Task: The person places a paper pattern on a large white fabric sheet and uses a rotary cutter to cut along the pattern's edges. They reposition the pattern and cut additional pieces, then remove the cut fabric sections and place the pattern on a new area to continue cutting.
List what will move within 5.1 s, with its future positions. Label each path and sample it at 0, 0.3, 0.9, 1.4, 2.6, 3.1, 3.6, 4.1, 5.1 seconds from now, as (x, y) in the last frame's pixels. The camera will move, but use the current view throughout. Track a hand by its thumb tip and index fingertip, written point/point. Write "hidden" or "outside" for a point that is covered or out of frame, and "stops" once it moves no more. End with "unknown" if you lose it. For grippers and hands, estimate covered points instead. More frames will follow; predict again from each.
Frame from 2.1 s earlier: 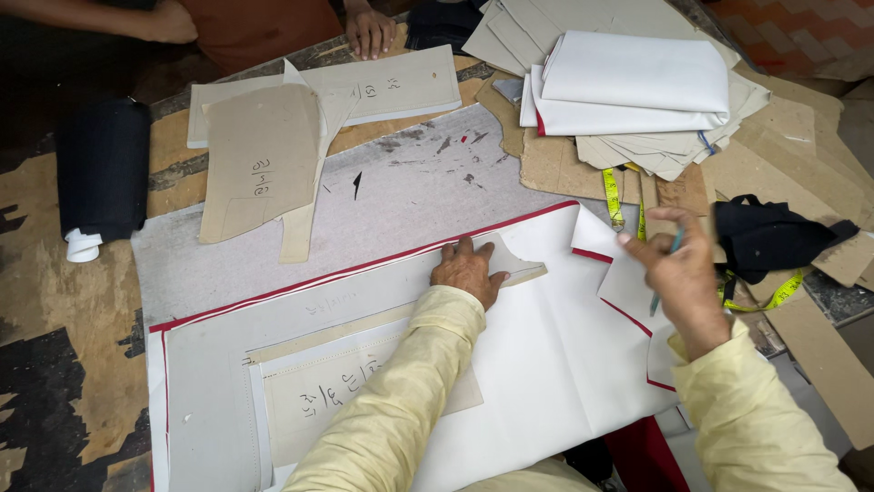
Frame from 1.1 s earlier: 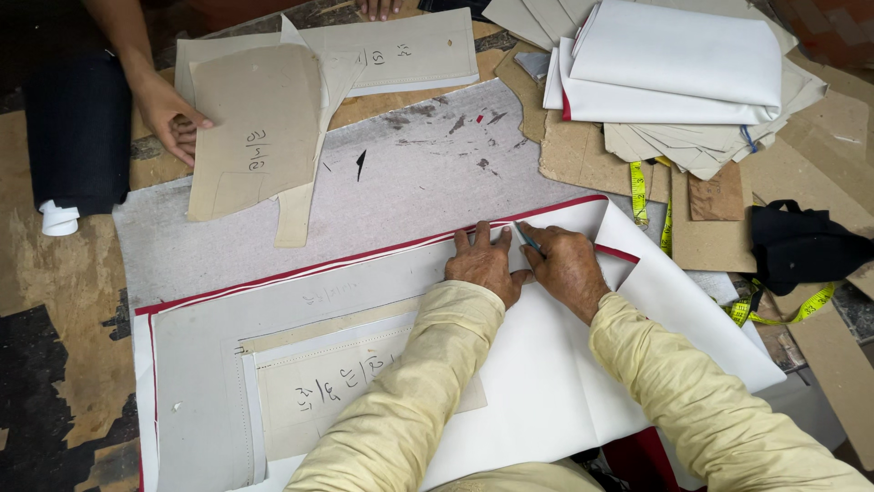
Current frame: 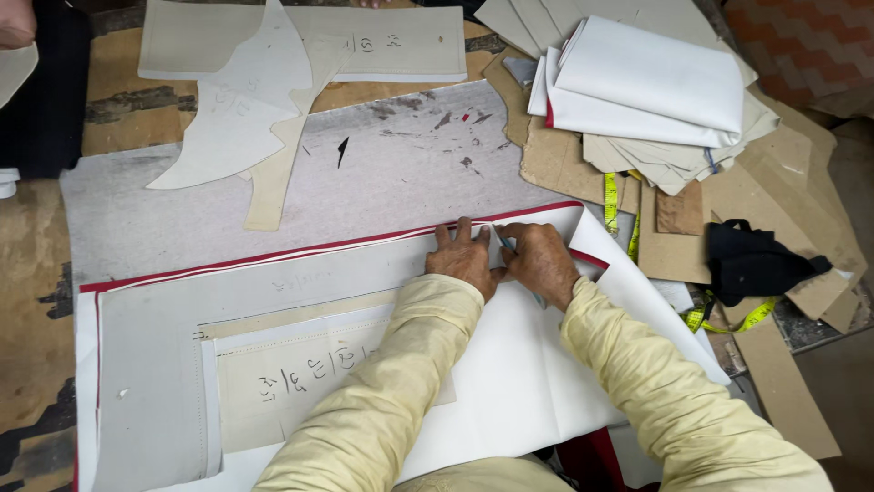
teal cutter knife: (508, 245) (515, 252) (528, 259) (538, 260) (557, 267) (548, 288) (550, 288) (547, 289) (569, 290)
L-shaped grey paper pattern: (246, 292) (246, 292) (246, 292) (246, 292) (246, 292) (246, 292) (254, 282) (258, 279) (259, 289)
left hand: (505, 280)/(484, 231) (508, 280)/(485, 230) (515, 277)/(484, 227) (518, 277)/(484, 232) (520, 276)/(502, 257) (502, 269)/(512, 268) (509, 273)/(523, 266) (511, 274)/(523, 267) (472, 289)/(479, 280)
right hand: (506, 253)/(499, 231) (516, 263)/(507, 245) (521, 267)/(510, 248) (535, 271)/(520, 256) (570, 279)/(550, 265) (542, 297)/(549, 272) (543, 294)/(549, 270) (543, 292)/(547, 270) (565, 306)/(571, 283)

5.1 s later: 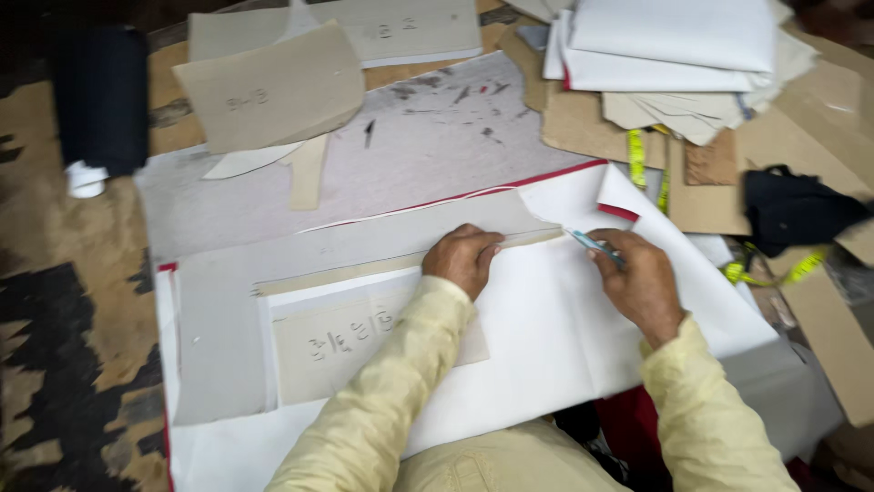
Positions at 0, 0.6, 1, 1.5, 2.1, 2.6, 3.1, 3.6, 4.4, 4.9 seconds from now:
teal cutter knife: (591, 243) (554, 251) (551, 251) (550, 253) (539, 255) (541, 254) (543, 255) (545, 251) (316, 324) (309, 300)
L-shaped grey paper pattern: (303, 256) (291, 263) (282, 270) (291, 268) (289, 266) (297, 265) (283, 269) (280, 263) stops
rectangular beige pattern card marked A: (366, 335) (366, 335) (366, 335) (366, 335) (366, 335) (366, 335) (366, 335) (366, 335) (394, 361) (397, 367)
left hand: (496, 247)/(502, 239) (265, 406)/(199, 376) (258, 416)/(190, 387) (263, 409)/(195, 384) (265, 405)/(204, 382) (267, 406)/(206, 381) (226, 403)/(202, 376) (230, 387)/(252, 292) (234, 382)/(268, 287) (233, 381)/(268, 288)
right hand: (588, 259)/(593, 236) (553, 250)/(541, 238) (546, 244)/(535, 235) (549, 246)/(536, 236) (533, 252)/(521, 233) (535, 251)/(527, 232) (538, 247)/(530, 235) (525, 240)/(525, 228) (318, 323)/(303, 313) (297, 309)/(271, 302)

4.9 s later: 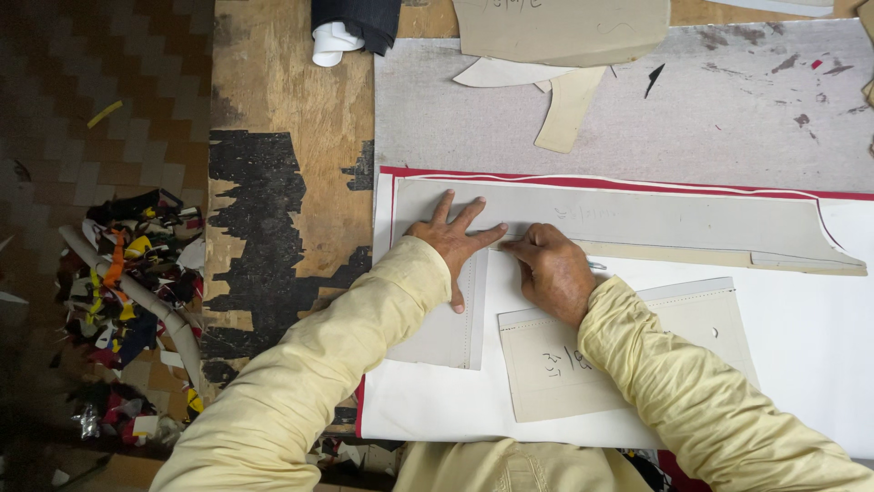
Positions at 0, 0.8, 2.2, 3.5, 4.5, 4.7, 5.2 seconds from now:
teal cutter knife: (553, 257) (608, 258) (739, 272) outside (704, 388) (573, 365) (584, 341)
left hand: (451, 316)/(505, 228) (460, 315)/(510, 228) (800, 254)/(722, 220) (803, 255)/(713, 229) (438, 288)/(476, 255) (441, 317)/(465, 267) (431, 342)/(473, 253)
right hand: (532, 262)/(508, 245) (585, 267)/(557, 245) (705, 287)/(682, 260) outside (698, 375)/(681, 357) (574, 377)/(563, 359) (576, 356)/(575, 337)

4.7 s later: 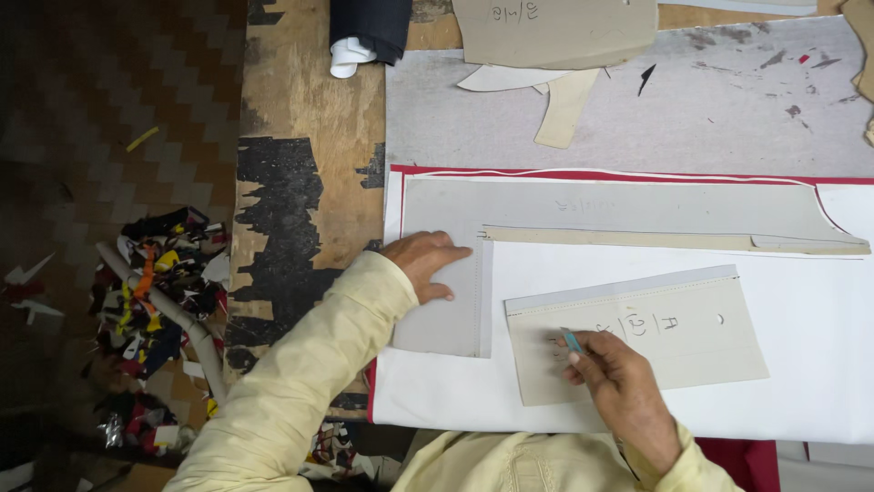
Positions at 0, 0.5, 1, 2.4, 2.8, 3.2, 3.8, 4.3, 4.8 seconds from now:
teal cutter knife: (575, 346) (584, 321) (522, 284) (491, 280) (491, 323) (489, 358) (495, 383) (415, 354) (412, 378)
rectangular beige pattern card marked A: (634, 335) (634, 335) (654, 342) stops
left hand: (447, 300)/(468, 253) (438, 326)/(477, 241) (461, 274)/(478, 237) (457, 339)/(477, 236) (459, 338)/(477, 237) (461, 340)/(477, 238) (445, 328)/(475, 250) (389, 330)/(433, 282) (387, 331)/(449, 274)
right hand: (576, 357)/(565, 341) (577, 335)/(576, 318) (515, 287)/(520, 268) (485, 283)/(491, 263) (483, 322)/(491, 302) (483, 358)/(490, 336) (488, 393)/(492, 370) (428, 364)/(408, 350) (428, 392)/(398, 374)

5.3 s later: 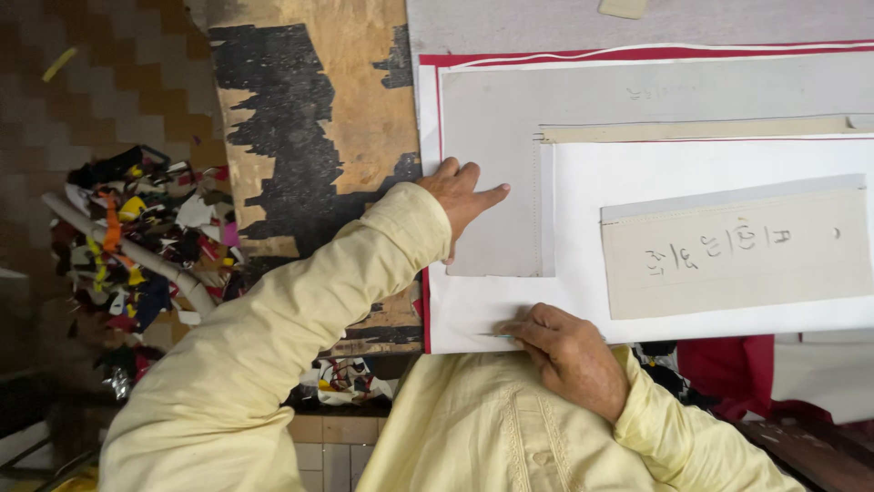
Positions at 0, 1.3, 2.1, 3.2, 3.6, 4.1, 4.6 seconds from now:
teal cutter knife: (513, 336) (539, 284) (628, 285) (844, 71) (853, 40) outside outside
L-shaped grey paper pattern: (615, 94) (615, 94) (615, 94) (598, 98) (593, 93) (589, 102) (319, 57)
left hand: (439, 260)/(507, 188) (462, 218)/(515, 186) (440, 223)/(517, 187) (519, 248)/(456, 167) (516, 245)/(447, 164) (503, 202)/(420, 141) (279, 242)/(259, 230)
right hand: (521, 344)/(502, 329) (516, 297)/(485, 273) (609, 296)/(581, 274) (816, 130)/(856, 52) (831, 104)/(859, 33) (866, 82)/(855, 68) outside

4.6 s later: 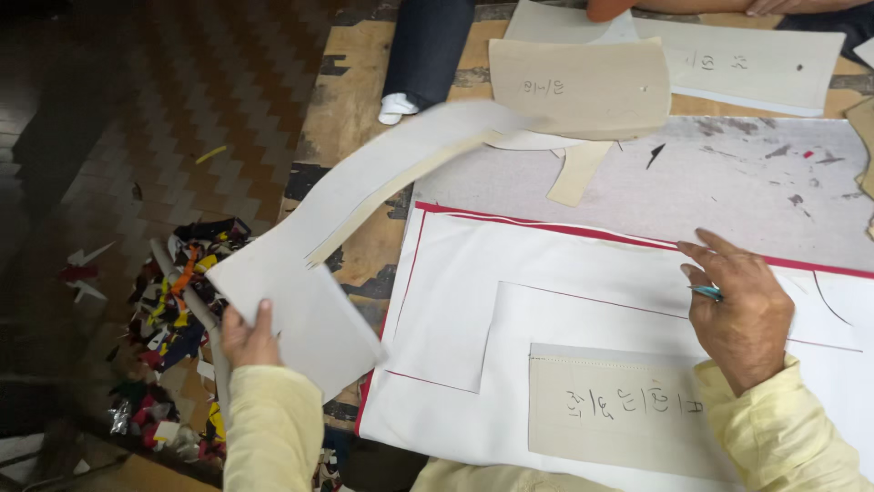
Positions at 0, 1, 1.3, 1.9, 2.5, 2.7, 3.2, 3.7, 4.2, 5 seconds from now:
teal cutter knife: (706, 291) (633, 232) (648, 205) (608, 197) (452, 197) (455, 185) (458, 180) (444, 212) (462, 210) (575, 161)
L-shaped grey paper pattern: (348, 191) (332, 241) stops
thin white fabric strip: (621, 236) (619, 239) (611, 228) (584, 204) (578, 197) stops
left hand: (269, 302)/(259, 291) (454, 283)/(451, 253) (458, 270)/(448, 221) (461, 264)/(447, 223) (464, 237)/(442, 221) (465, 244)/(443, 228) (464, 245)/(437, 222) (462, 257)/(433, 218) (464, 249)/(429, 215) (474, 250)/(471, 224)
right hand: (688, 269)/(687, 248) (617, 252)/(629, 233) (621, 224)/(633, 233) (591, 217)/(606, 207) (451, 201)/(451, 188) (459, 192)/(457, 173) (459, 191)/(465, 172) (443, 216)/(437, 204) (460, 215)/(454, 200) (578, 178)/(569, 159)

